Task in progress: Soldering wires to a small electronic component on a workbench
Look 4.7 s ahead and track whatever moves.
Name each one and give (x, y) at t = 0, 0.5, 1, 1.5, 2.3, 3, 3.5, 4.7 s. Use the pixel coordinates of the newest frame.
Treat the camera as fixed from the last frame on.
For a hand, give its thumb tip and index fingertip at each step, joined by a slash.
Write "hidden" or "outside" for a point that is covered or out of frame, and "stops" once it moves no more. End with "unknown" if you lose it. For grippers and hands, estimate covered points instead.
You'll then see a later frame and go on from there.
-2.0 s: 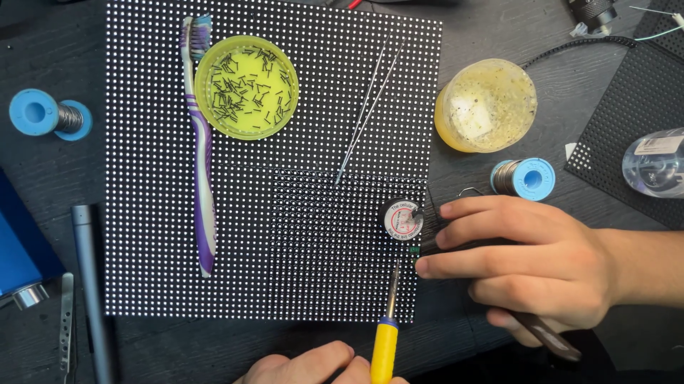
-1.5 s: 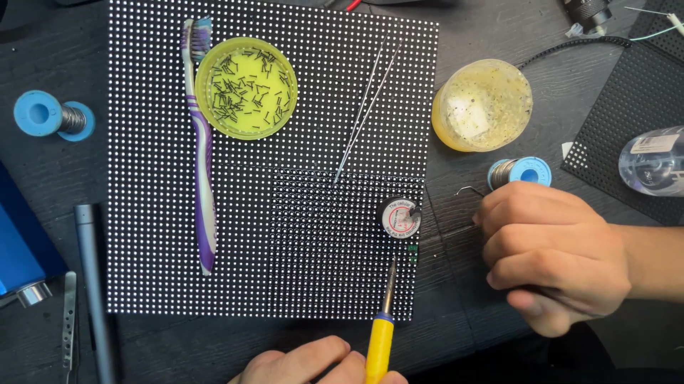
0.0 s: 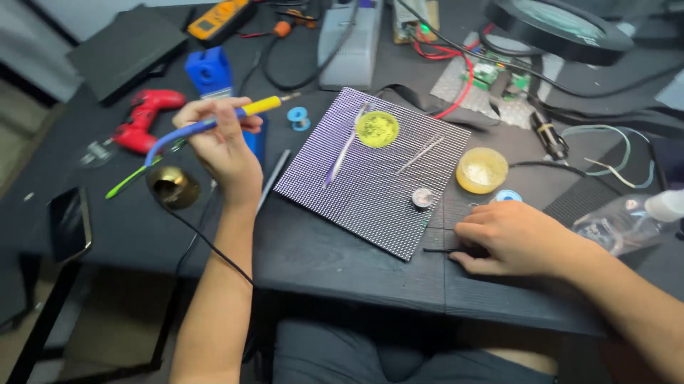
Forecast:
yellow and blue soldering iron: (244, 111) (164, 93) (180, 80) (219, 91) (219, 91) hidden hidden hidden
small round component with white and red label: (422, 198) (422, 198) (422, 198) (422, 198) (425, 204) (436, 222) (427, 234) (420, 247)
left hand: (218, 109)/(216, 109) (159, 86)/(168, 83) (181, 74)/(181, 78) (188, 82)/(191, 58) (415, 201)/(425, 193) (423, 207)/(427, 194) (408, 207)/(421, 206) (402, 225)/(419, 222)
right hand: (454, 259)/(481, 248) (459, 263)/(484, 255) (458, 260)/(483, 254) (462, 258)/(485, 250) (441, 232)/(465, 229) (440, 219)/(440, 214) (437, 228)/(434, 218) (434, 233)/(431, 226)

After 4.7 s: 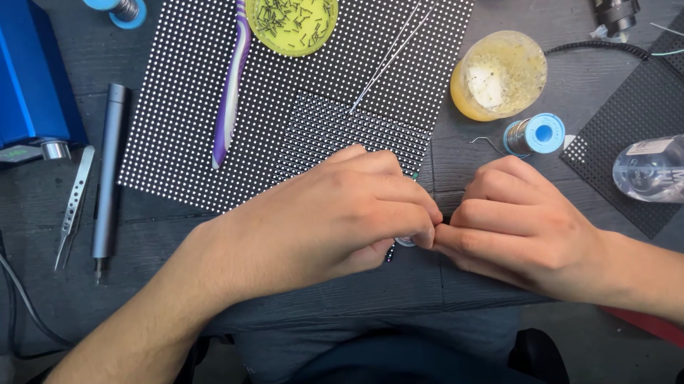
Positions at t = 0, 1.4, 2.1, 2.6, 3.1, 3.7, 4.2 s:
small round component with white and red label: (405, 237) (375, 246) (380, 240) (383, 238) (422, 233) (454, 218) (454, 221)
left hand: (381, 244)/(416, 246) (349, 254)/(373, 255) (351, 255)/(385, 247) (357, 248)/(383, 241) (415, 259)/(401, 231) (435, 231)/(443, 225) (438, 241)/(434, 234)
right hand: (443, 250)/(434, 231) (432, 236)/(447, 224) (433, 241)/(444, 224) (433, 244)/(441, 227) (435, 247)/(425, 216) (449, 244)/(458, 207) (444, 259)/(458, 214)

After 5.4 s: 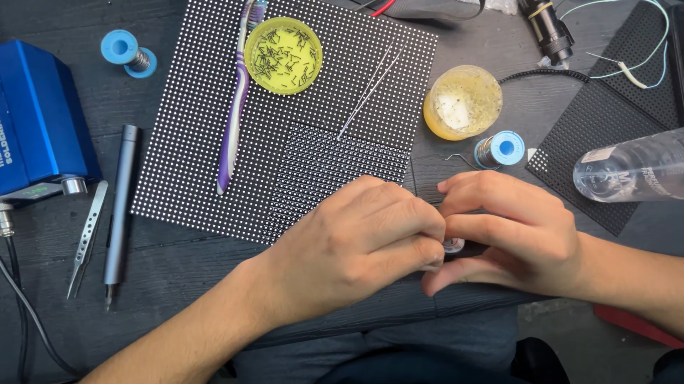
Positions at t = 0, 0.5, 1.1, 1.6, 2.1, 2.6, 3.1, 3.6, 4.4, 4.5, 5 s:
small round component with white and red label: (452, 243) (445, 243) (427, 254) (413, 263) (377, 244) (376, 252) (377, 259) (371, 250) stops
left hand: (439, 251)/(431, 246) (431, 279)/(427, 276) (429, 281)/(411, 245) (418, 275)/(387, 243) (377, 248)/(364, 234) (375, 253)/(357, 243) (385, 252)/(360, 240) (344, 194)/(292, 210) outside outside unknown
right hand: (429, 289)/(445, 233) (431, 282)/(436, 230) (413, 296)/(426, 240) (399, 296)/(410, 247) (409, 283)/(424, 231) (405, 277)/(418, 234) (407, 273)/(418, 234) (443, 259)/(420, 241) (453, 295)/(458, 285) (454, 293)/(457, 278) (530, 221)/(522, 216)

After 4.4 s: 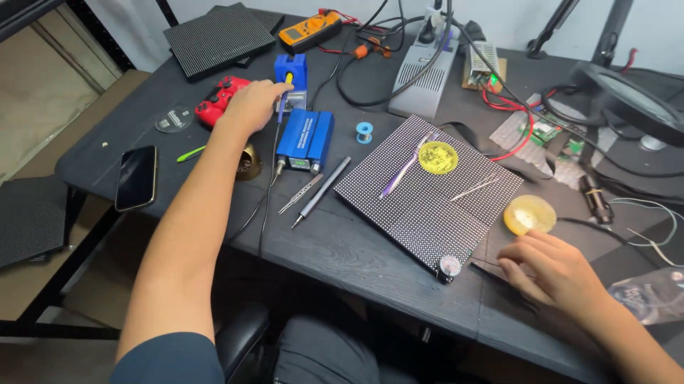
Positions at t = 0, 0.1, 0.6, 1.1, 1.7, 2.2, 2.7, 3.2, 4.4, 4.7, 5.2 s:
yellow and blue soldering iron: (287, 83) (288, 84) (311, 146) (391, 211) (387, 220) (390, 222) (394, 224) (398, 230) stops
blue spool of solder wire: (548, 244) (548, 244) (548, 244) (546, 245) (505, 302) (483, 325) (471, 322) (468, 320) (465, 309) (467, 310) (504, 326)
left hand: (270, 99)/(291, 88) (275, 101)/(290, 90) (296, 162)/(318, 161) (380, 212)/(381, 211) (382, 219)/(377, 214) (392, 220)/(388, 212) (397, 216)/(392, 213) (402, 221)/(397, 217) stops
right hand: (503, 261)/(507, 263) (504, 259)/(507, 259) (548, 222)/(546, 222) (526, 250)/(544, 226) (489, 271)/(498, 260) (454, 277)/(474, 281) (447, 277)/(466, 283) (449, 273)/(465, 287) (450, 269)/(467, 275) (451, 272)/(469, 278) (482, 284)/(499, 294)

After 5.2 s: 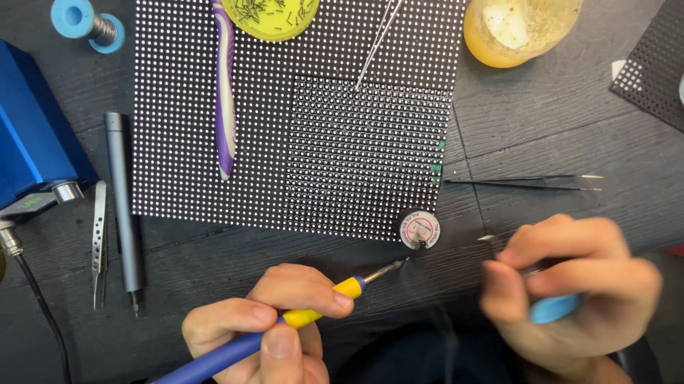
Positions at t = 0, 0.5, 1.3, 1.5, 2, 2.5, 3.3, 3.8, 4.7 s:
yellow and blue soldering iron: (283, 321) (270, 332) (263, 350) (256, 355) (254, 353) (270, 338) (281, 327) (286, 324) (290, 320)
black tweezers: (524, 182) (524, 182) (524, 182) (524, 182) (525, 197) (569, 305) (469, 283) stops
blue spool of solder wire: (547, 293) (596, 158) (625, 124) stops
left hand: (272, 329)/(259, 315) (262, 340)/(245, 328) (264, 352)/(242, 336) (259, 358)/(237, 339) (257, 351)/(236, 337) (270, 344)/(250, 331) (273, 335)/(260, 321) (274, 333)/(264, 321) (281, 331)/(268, 318)
right hand: (491, 266)/(536, 286) (549, 161)/(599, 121) (598, 151)/(611, 130) (515, 173)/(503, 149) (508, 196)/(533, 205) (541, 306)/(574, 287) (455, 285)/(456, 269) (458, 285)/(459, 270) (461, 285)/(459, 271)

